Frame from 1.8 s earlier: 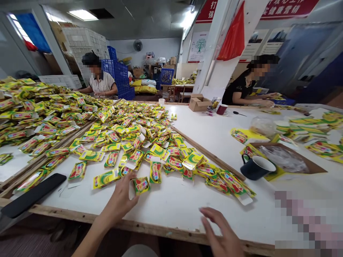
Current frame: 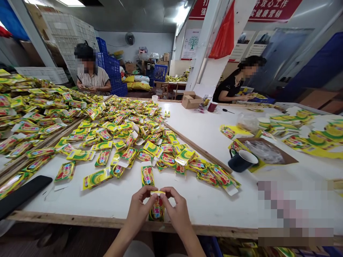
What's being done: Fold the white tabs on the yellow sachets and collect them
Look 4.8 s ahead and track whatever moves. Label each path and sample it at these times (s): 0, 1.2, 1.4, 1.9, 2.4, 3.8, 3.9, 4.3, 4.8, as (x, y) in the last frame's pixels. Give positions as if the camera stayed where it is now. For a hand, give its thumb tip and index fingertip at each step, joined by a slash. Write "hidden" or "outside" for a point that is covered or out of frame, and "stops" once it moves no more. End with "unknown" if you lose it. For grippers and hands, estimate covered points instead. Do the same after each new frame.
yellow sachet: (147, 176) (151, 179) (156, 195) (159, 208) (156, 205) hidden hidden hidden hidden
yellow sachet: (117, 171) (117, 171) (117, 171) (117, 171) (117, 171) hidden (127, 162) (156, 201) (156, 209)
left hand: (157, 194)/(158, 190) (150, 180)/(146, 167) (152, 192)/(148, 178) (151, 194)/(157, 191) (153, 192)/(157, 192) (129, 161)/(123, 151) (129, 168)/(126, 155) (150, 207)/(158, 187) (152, 205)/(157, 203)

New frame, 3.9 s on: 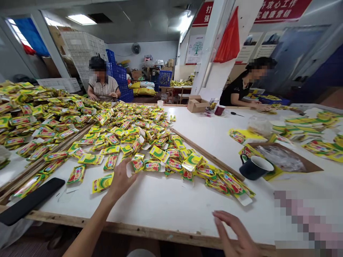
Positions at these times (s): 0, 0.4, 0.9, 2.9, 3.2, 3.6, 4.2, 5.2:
yellow sachet: (134, 166) (164, 206) (164, 215) hidden hidden hidden hidden hidden
yellow sachet: (153, 166) (153, 166) (153, 166) (161, 190) (165, 203) (167, 210) (164, 210) (164, 210)
left hand: (136, 172)/(133, 159) (158, 213)/(165, 192) (159, 211)/(164, 209) (160, 196)/(157, 178) (167, 205)/(159, 185) (163, 205)/(162, 191) (160, 201)/(162, 194) (162, 199)/(164, 198)

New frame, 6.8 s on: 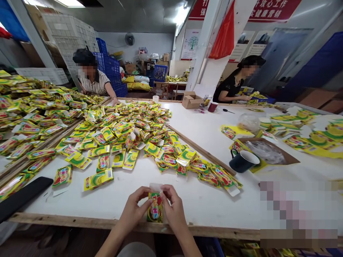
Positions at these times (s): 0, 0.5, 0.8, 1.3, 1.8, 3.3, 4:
yellow sachet: (155, 206) (153, 207) (154, 207) (191, 215) hidden hidden hidden
yellow sachet: hidden hidden hidden hidden hidden (163, 199) (160, 207)
left hand: (153, 199)/(155, 194) (153, 195)/(154, 191) (153, 191)/(154, 191) (126, 172)/(125, 164) (127, 165)/(125, 158) (159, 198)/(155, 186) (157, 194)/(161, 188)
right hand: (161, 192)/(159, 187) (159, 193)/(156, 194) (158, 190)/(157, 193) (198, 206)/(195, 203) (213, 211)/(212, 208) (169, 194)/(174, 186) (167, 191)/(166, 186)

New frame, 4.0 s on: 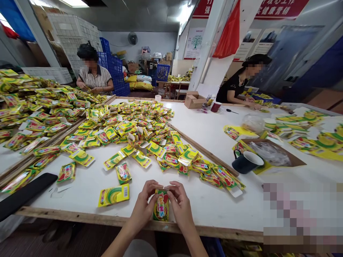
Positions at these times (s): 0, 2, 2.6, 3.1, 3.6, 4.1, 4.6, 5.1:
yellow sachet: (114, 195) (136, 197) (160, 205) (162, 205) (163, 204) (163, 204) (192, 206) hidden
yellow sachet: (123, 173) (123, 173) (123, 173) (123, 173) (123, 173) (123, 173) (123, 173) (133, 186)
left hand: (159, 193)/(163, 187) (138, 203)/(139, 190) (156, 198)/(151, 185) (161, 196)/(162, 190) (162, 193)/(164, 191) (163, 193)/(165, 191) (152, 185)/(152, 176) (137, 180)/(136, 174)

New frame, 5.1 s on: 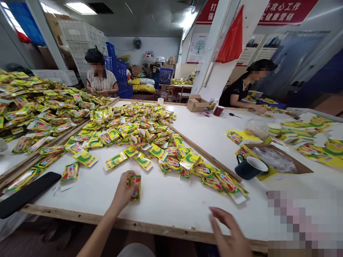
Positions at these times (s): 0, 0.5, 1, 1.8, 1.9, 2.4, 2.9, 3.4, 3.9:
yellow sachet: (135, 187) (162, 207) (162, 206) (161, 207) (161, 207) (219, 228) hidden hidden hidden
yellow sachet: (143, 161) (143, 161) (143, 161) (143, 161) (143, 161) (143, 161) (154, 175) (168, 208) (171, 210)
left hand: (138, 181)/(137, 175) (163, 199)/(162, 195) (161, 196)/(162, 188) (162, 190)/(163, 192) (162, 193)/(163, 194) (151, 180)/(155, 169) (154, 171)/(155, 176) (167, 201)/(166, 199) (172, 196)/(172, 194)

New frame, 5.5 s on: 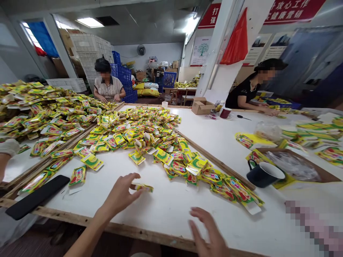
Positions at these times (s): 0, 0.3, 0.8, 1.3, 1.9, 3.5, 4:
yellow sachet: (142, 188) (158, 217) (159, 215) (159, 215) (159, 216) hidden hidden
left hand: (142, 189)/(142, 180) (161, 201)/(158, 191) (156, 205)/(157, 202) (158, 201)/(159, 197) (157, 199)/(158, 200) unknown
right hand: (195, 224)/(193, 216) (169, 210)/(168, 204) (166, 205)/(164, 200) (164, 201)/(161, 200) (164, 199)/(162, 200) unknown

